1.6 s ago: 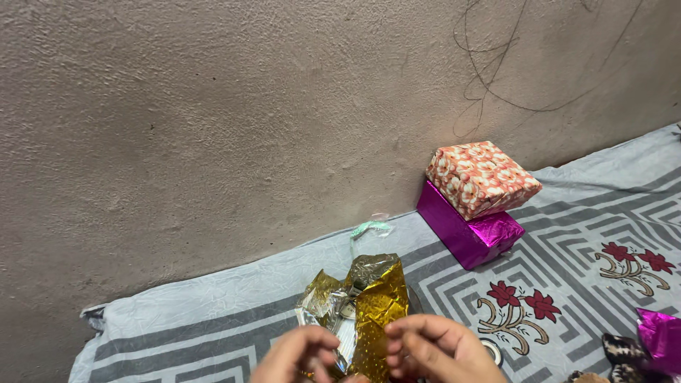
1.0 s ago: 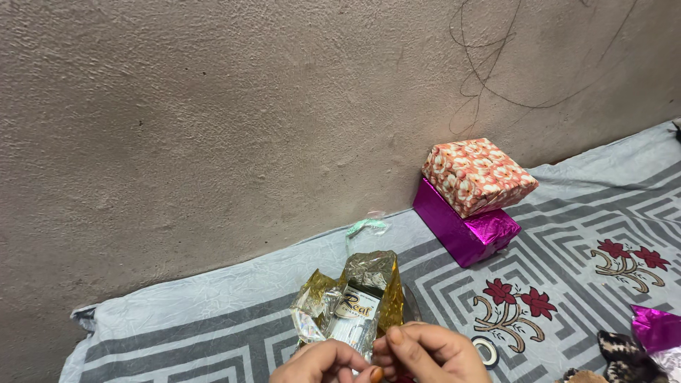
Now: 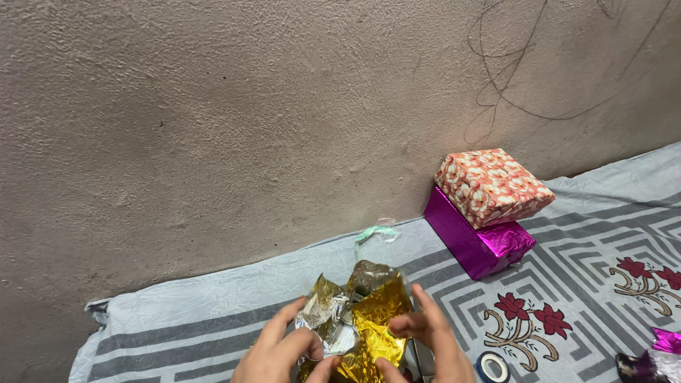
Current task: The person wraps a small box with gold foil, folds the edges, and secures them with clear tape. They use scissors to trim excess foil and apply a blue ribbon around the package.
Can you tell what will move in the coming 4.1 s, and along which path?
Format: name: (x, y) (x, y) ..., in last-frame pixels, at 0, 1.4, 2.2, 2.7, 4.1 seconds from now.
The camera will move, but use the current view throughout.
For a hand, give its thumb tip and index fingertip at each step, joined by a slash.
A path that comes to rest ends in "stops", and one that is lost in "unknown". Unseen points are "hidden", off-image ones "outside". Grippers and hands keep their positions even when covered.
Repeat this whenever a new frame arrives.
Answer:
left hand: (332, 360)/(312, 354) (350, 361)/(334, 306) (358, 350)/(335, 312) (357, 344)/(337, 309) (365, 348)/(337, 314)
right hand: (383, 356)/(422, 285) (373, 358)/(410, 311) (380, 351)/(409, 300) (379, 347)/(408, 296) (381, 314)/(445, 251)

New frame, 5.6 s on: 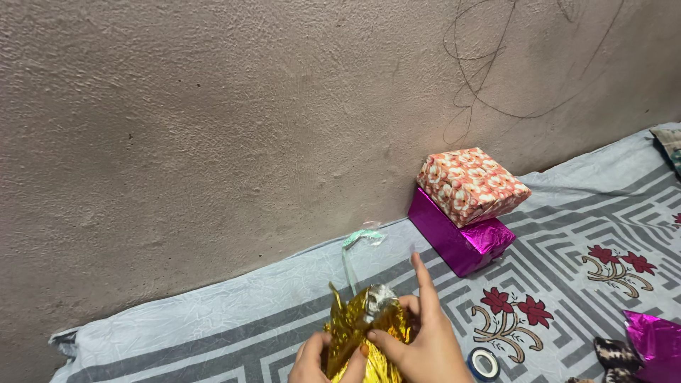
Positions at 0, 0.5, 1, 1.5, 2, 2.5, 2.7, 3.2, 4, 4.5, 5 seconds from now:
small box in gold foil: (369, 335) (368, 336) (368, 336) (360, 338) (363, 337) (358, 345) (356, 346) (344, 328) (346, 347) (351, 348) (352, 346)
piece of clear tape: (404, 251) (415, 255) (418, 256) (406, 264) (389, 281) (382, 284) (385, 285) (377, 284) (372, 348) (365, 358) (366, 362)
left hand: (360, 349)/(338, 334) (362, 345)/(340, 338) (366, 344)/(340, 336) (364, 343)/(338, 340) (358, 344)/(336, 335) (324, 317)/(329, 302) (336, 319)/(333, 288) (363, 349)/(362, 327) (350, 380)/(351, 373) stops
right hand: (374, 336)/(420, 258) (392, 329)/(431, 255) (395, 338)/(435, 258) (389, 340)/(424, 263) (380, 363)/(410, 280) (377, 363)/(400, 285) (379, 365)/(399, 286) (377, 367)/(396, 290) (384, 360)/(377, 352) (371, 361)/(376, 350) (375, 362)/(381, 348)

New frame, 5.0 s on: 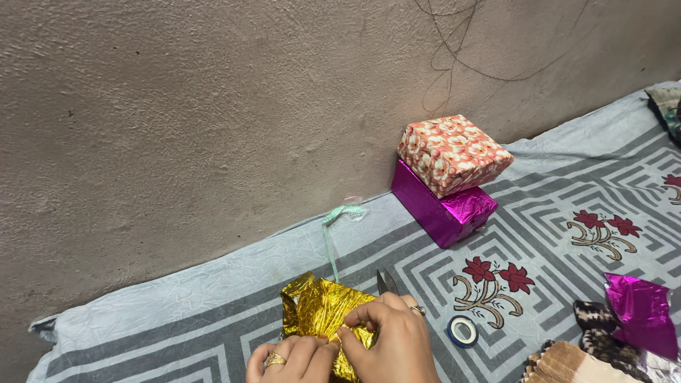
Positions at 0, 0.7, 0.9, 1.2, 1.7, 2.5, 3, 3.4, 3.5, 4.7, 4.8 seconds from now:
small box in gold foil: (326, 319) (334, 317) (335, 315) (332, 315) (335, 317) (338, 319) (354, 319) stops
left hand: (325, 356)/(329, 345) (328, 353)/(328, 345) (327, 352)/(328, 346) (328, 353)/(326, 349) (331, 361)/(330, 354) (338, 365)/(331, 346) (374, 364)/(369, 351) outside/(383, 372) outside/(383, 376) (376, 364)/(370, 348) (381, 369)/(372, 354)
right hand: (347, 333)/(353, 319) (349, 330)/(373, 272) (347, 315)/(380, 257) (344, 322)/(366, 268) (351, 336)/(374, 261) (381, 303)/(381, 271) (432, 370)/(449, 372) outside outside (413, 358)/(403, 378) (407, 361)/(398, 382)

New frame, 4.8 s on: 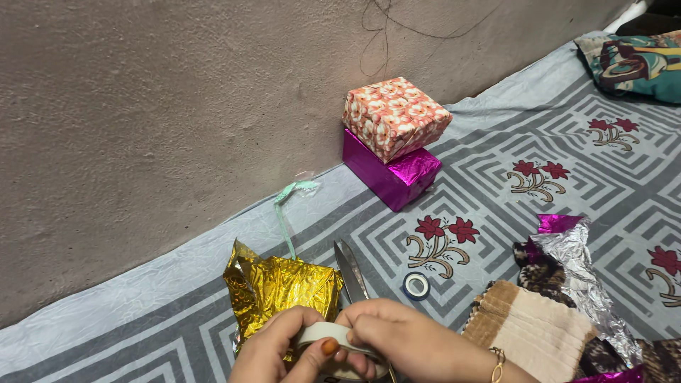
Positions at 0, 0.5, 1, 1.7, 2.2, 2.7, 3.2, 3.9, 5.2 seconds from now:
roll of clear tape: (338, 350) (332, 345) (333, 344) (319, 337) (319, 337) (340, 329) (342, 330) (346, 336) (358, 344)
left hand: (331, 343)/(323, 330) (325, 341)/(317, 323) (325, 339)/(319, 321) (314, 339)/(307, 319) (316, 333)/(310, 319) (318, 316)/(317, 330) (316, 314)/(325, 329) (332, 336)/(332, 336) (336, 355)/(351, 338)
right hand: (351, 332)/(343, 353) (347, 339)/(341, 353) (346, 335)/(341, 350) (349, 332)/(336, 339) (343, 333)/(332, 341) (333, 329)/(325, 306) (338, 323)/(342, 313) (347, 336)/(343, 327) (389, 327)/(366, 333)

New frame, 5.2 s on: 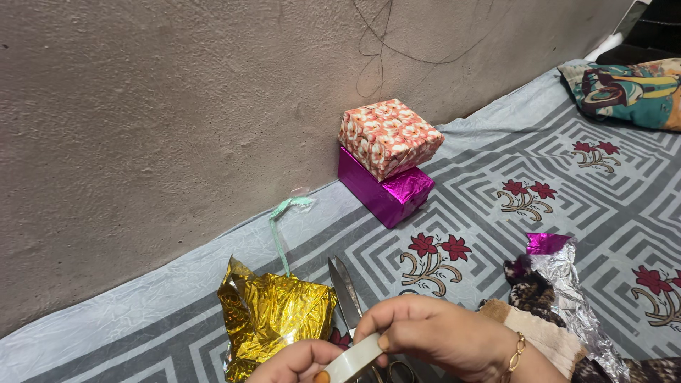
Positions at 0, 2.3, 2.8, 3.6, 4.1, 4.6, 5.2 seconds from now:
roll of clear tape: (352, 363) (342, 364) (343, 364) (340, 371) stops
right hand: (384, 345)/(361, 352) (359, 339)/(351, 350) (354, 351)/(350, 358) (364, 368)/(348, 373) (363, 372)/(346, 375) (368, 363)/(353, 369) (366, 366)/(350, 370)

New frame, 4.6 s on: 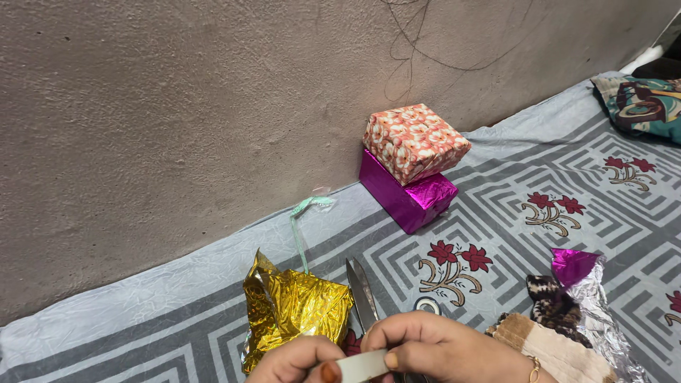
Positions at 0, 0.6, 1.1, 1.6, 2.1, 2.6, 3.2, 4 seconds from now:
small blue tape roll: (427, 307) (427, 307) (427, 307) (427, 307) (427, 307) (427, 307) (411, 313) (395, 318)
left hand: (335, 365)/(342, 374) (350, 377)/(354, 375) (353, 376)/(354, 371) (349, 372)/(350, 368) (347, 372)/(346, 365) (348, 367)/(348, 364) (351, 363)/(361, 349) (334, 348)/(334, 323)
right hand: (390, 365)/(374, 370) (387, 367)/(371, 370) (388, 366)/(377, 370) (388, 356)/(377, 362) (389, 354)/(373, 362) (399, 353)/(366, 346) (371, 338)/(359, 319) (395, 335)/(410, 333)

